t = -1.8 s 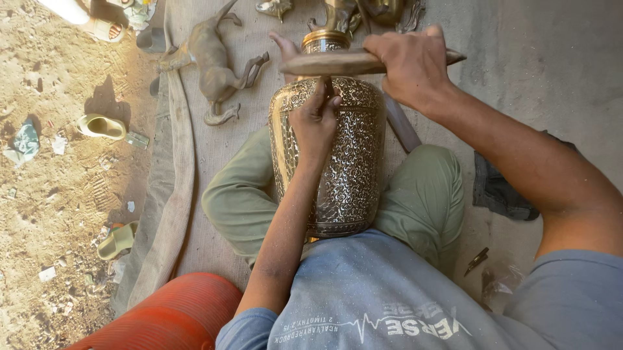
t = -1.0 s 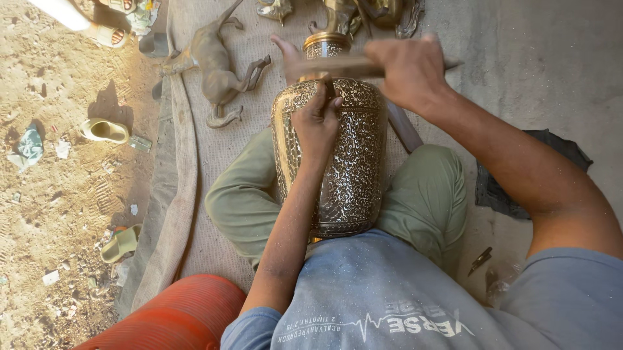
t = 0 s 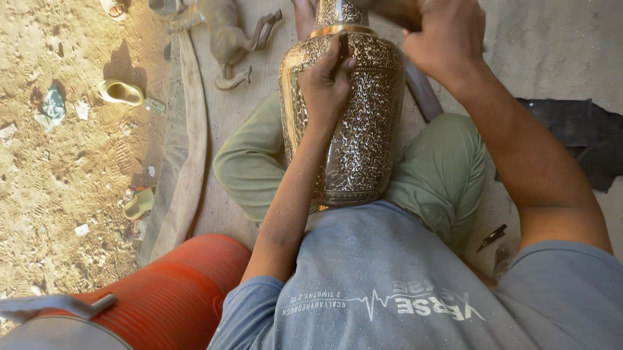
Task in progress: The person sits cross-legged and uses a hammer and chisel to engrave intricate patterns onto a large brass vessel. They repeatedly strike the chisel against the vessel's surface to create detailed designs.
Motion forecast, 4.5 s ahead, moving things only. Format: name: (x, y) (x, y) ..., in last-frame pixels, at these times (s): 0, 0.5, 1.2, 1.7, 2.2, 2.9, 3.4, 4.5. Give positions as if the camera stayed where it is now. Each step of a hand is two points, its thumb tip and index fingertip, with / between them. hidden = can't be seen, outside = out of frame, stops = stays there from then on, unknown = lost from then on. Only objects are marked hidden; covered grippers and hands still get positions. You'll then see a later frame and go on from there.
wooden mallet stick: (399, 12) outside (416, 56) (422, 71) (398, 91) (385, 88) (365, 108) (378, 87)
small metal chisel: (342, 47) (317, 34) (346, 35) (322, 63) (345, 94) (329, 98) (319, 102) (316, 99)
left hand: (351, 60)/(342, 32) (330, 42)/(314, 14) (353, 53)/(356, 34) (329, 83)/(322, 46) (346, 105)/(358, 84) (330, 109)/(336, 100) (318, 108)/(327, 98) (315, 107)/(323, 101)
right hand: (407, 31)/(406, 10) (443, 37)/(454, 9) (413, 99)/(428, 68) (399, 116)/(420, 92) (410, 123)/(421, 98) (391, 121)/(398, 91) (391, 124)/(391, 105) (391, 127)/(393, 109)

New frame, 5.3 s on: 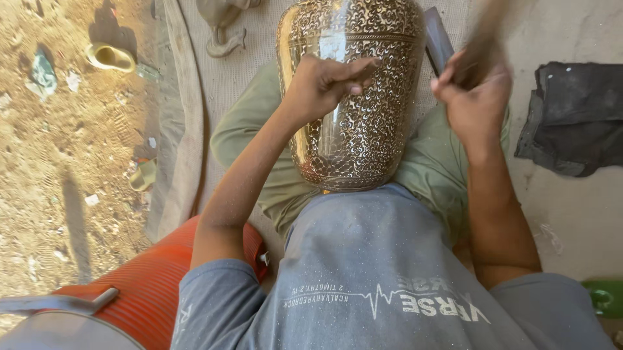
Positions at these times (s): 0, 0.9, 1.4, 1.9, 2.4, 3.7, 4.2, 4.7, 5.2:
wooden mallet stick: (482, 44) (450, 129) (476, 99) (445, 117) (533, 101) (449, 90) (441, 94) (434, 75) (469, 82)
small metal chisel: (364, 74) (389, 110) (390, 97) (389, 100) (394, 97) (396, 91) (396, 94) (372, 80) (370, 82)
left hand: (363, 81)/(375, 62) (379, 117)/(400, 105) (378, 112)/(401, 89) (384, 111)/(404, 94) (381, 113)/(407, 92) (384, 106)/(405, 85) (387, 103)/(409, 87) (367, 96)/(379, 68) (365, 98)/(374, 85)
right hand: (440, 82)/(449, 64) (436, 144)/(447, 134) (439, 136)/(457, 108) (441, 139)/(457, 120) (447, 139)/(464, 119) (454, 128)/(461, 111) (442, 122)/(453, 105) (446, 108)/(454, 80) (442, 106)/(454, 65)

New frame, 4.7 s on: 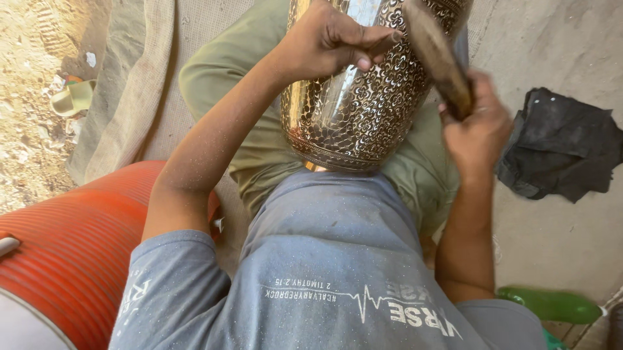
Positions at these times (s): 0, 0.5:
wooden mallet stick: (440, 60) (485, 76)
left hand: (371, 62)/(396, 32) (367, 64)/(383, 51)
right hand: (439, 99)/(459, 71) (447, 94)/(477, 52)

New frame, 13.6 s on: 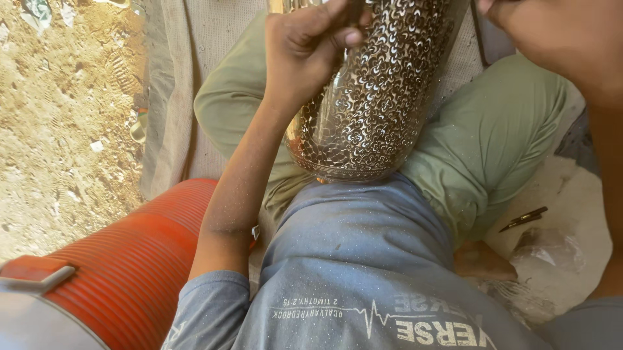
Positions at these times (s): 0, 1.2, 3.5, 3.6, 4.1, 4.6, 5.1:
small metal chisel: (352, 16) (350, 5) (348, 5) (344, 0) outside stops
left hand: (361, 29)/(365, 3) (363, 19)/(356, 14) (358, 19)/outside (354, 15)/outside (365, 8)/outside (365, 11)/(353, 10) (362, 13)/(353, 12)
right hand: (495, 9)/(497, 10) outside outside/(526, 5) outside/(526, 3) outside outside outside

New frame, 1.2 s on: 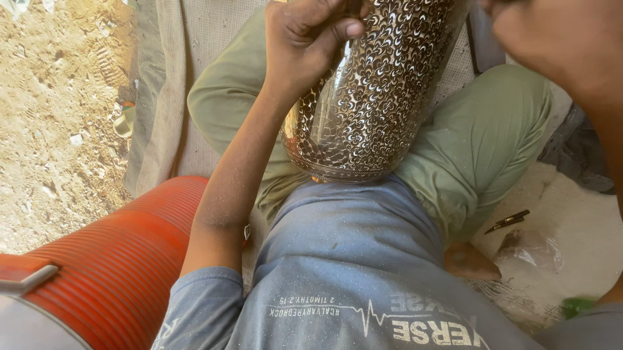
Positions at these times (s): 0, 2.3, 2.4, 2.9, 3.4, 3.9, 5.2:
left hand: (367, 22)/(359, 17) (362, 22)/(363, 3) (357, 18)/outside (369, 11)/outside (369, 15)/(357, 12) (366, 16)/(357, 15) (357, 16)/(361, 8)
right hand: (513, 7)/(518, 10) (515, 9)/(519, 18) (515, 8)/(518, 16) outside outside outside/(516, 2) (525, 10)/(530, 19)

